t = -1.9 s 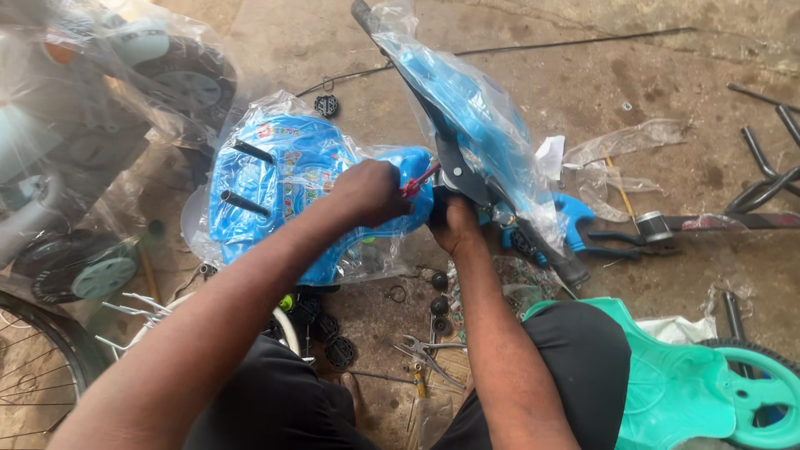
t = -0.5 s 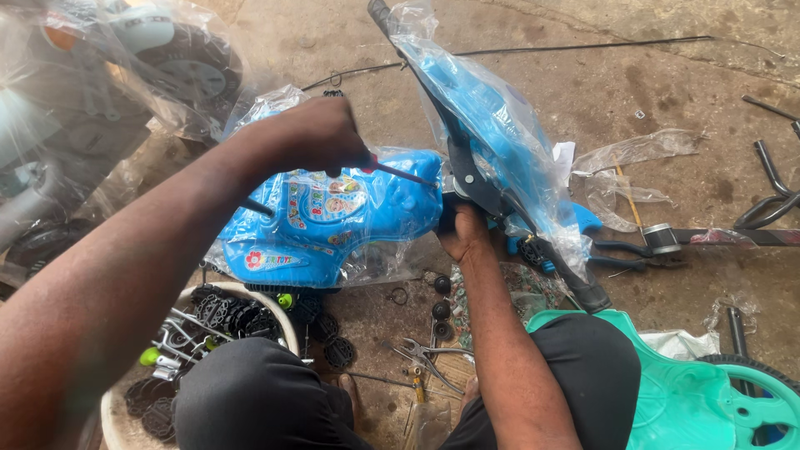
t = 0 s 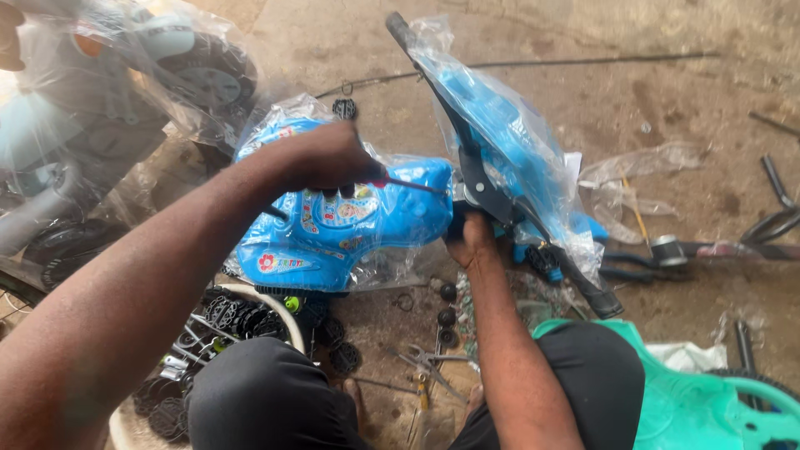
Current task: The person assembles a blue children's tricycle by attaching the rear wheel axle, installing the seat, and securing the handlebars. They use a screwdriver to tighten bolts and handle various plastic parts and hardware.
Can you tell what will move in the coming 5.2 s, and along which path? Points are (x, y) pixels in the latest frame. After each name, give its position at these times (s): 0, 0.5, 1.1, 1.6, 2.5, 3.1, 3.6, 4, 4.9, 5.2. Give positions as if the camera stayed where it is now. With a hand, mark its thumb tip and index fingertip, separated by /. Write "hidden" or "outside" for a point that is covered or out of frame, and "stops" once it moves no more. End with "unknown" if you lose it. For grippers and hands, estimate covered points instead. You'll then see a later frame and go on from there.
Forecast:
red-handled screwdriver: (389, 180) (397, 183) (401, 184) (399, 191) (397, 193) (397, 177) (409, 192) (420, 198) (412, 339) (384, 383)
blue tricycle in plastic wrap: (375, 210) (378, 214) (379, 209) (378, 211) (374, 211) (374, 208) (381, 214) (392, 223) (357, 225) (357, 225)
left hand: (376, 172)/(363, 184) (389, 183)/(366, 190) (393, 182)/(367, 181) (391, 193)/(367, 197) (393, 185)/(376, 196) (390, 179)/(359, 185) (409, 175)/(385, 181) (394, 197)/(381, 205) (418, 329)/(415, 311) (279, 214)/(238, 210)
right hand: (457, 195)/(443, 190) (464, 193)/(450, 189) (465, 189)/(449, 187) (466, 193)/(450, 191) (461, 197)/(447, 192) (454, 200)/(443, 195) (473, 199)/(462, 194) (472, 195)/(459, 190) (434, 310)/(431, 290) (464, 257)/(473, 242)

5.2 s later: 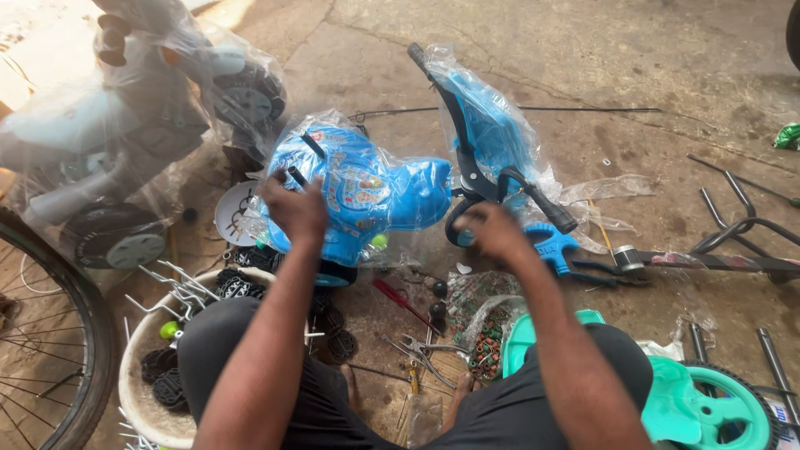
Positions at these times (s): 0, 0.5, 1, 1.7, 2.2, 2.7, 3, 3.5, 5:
blue tricycle in plastic wrap: (381, 193) (391, 191) (408, 184) (442, 173) (443, 168) (425, 172) (412, 186) (443, 228) (403, 205)
left hand: (321, 177)/(288, 172) (329, 171)/(326, 169) (365, 192)/(374, 198) (412, 175)/(421, 179) (407, 204)/(403, 206) (390, 177)/(387, 177) (377, 182)/(379, 179) (404, 236)/(405, 232) (388, 211)/(374, 208)
right hand: (462, 229)/(469, 222) (520, 192)/(534, 200) (501, 142)/(507, 130) (427, 223)/(441, 207) (418, 212)/(421, 198) (426, 248)/(436, 227) (428, 263)/(440, 227) (418, 289)/(433, 274) (608, 285)/(598, 253)

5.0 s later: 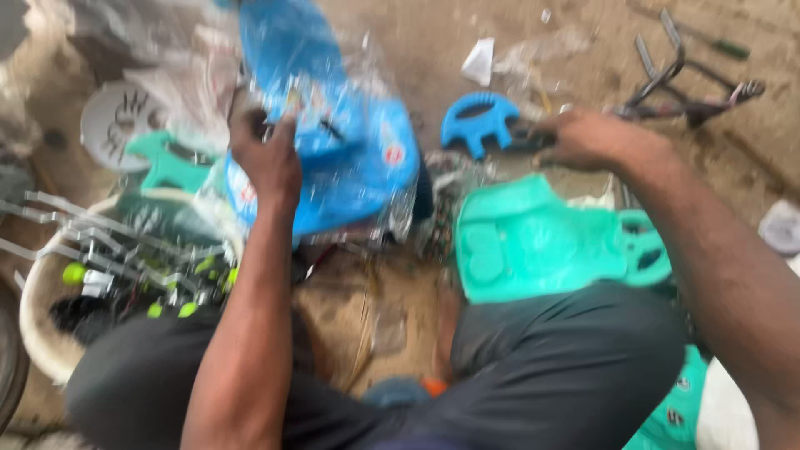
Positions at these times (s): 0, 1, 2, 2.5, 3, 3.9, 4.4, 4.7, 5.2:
clear plastic bag of screws: (445, 200) (455, 204) (512, 184) (581, 195) (583, 202) stops
green plastic tricycle body: (544, 244) (544, 244) (544, 244) (544, 244) (567, 336) (622, 342) stops
left hand: (289, 107)/(270, 105) (442, 223)/(439, 205) (485, 207)/(484, 195) (537, 201)/(530, 190) (532, 176)/(522, 165) outside (671, 371)/(675, 356) (760, 300)/(766, 274) (327, 132)/(313, 118)
right hand: (543, 167)/(533, 134) (488, 201)/(496, 189) (553, 160)/(553, 164) (622, 198)/(629, 191) (561, 275)/(568, 266) (789, 388)/outside (690, 415)/(682, 405) (698, 302)/(700, 296) (491, 166)/(505, 154)

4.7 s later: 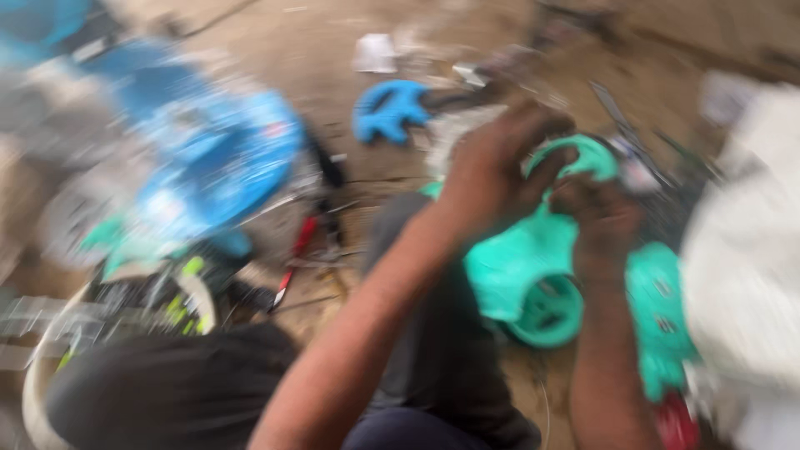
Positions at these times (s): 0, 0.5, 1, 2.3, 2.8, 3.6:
blue plastic backrest: (390, 111) (395, 101) (398, 115) (108, 78) (173, 143) (124, 123)
left hand: (559, 163)/(555, 135) (83, 165)/(60, 158) (112, 178)/(88, 166) (41, 196)/(44, 170) (71, 171)/(79, 151) outside
right hand: (564, 189)/(566, 182) (392, 136)/(403, 119) (384, 151)/(391, 124) (85, 199)/(51, 143) (129, 182)/(97, 115) (115, 128)/(105, 84)

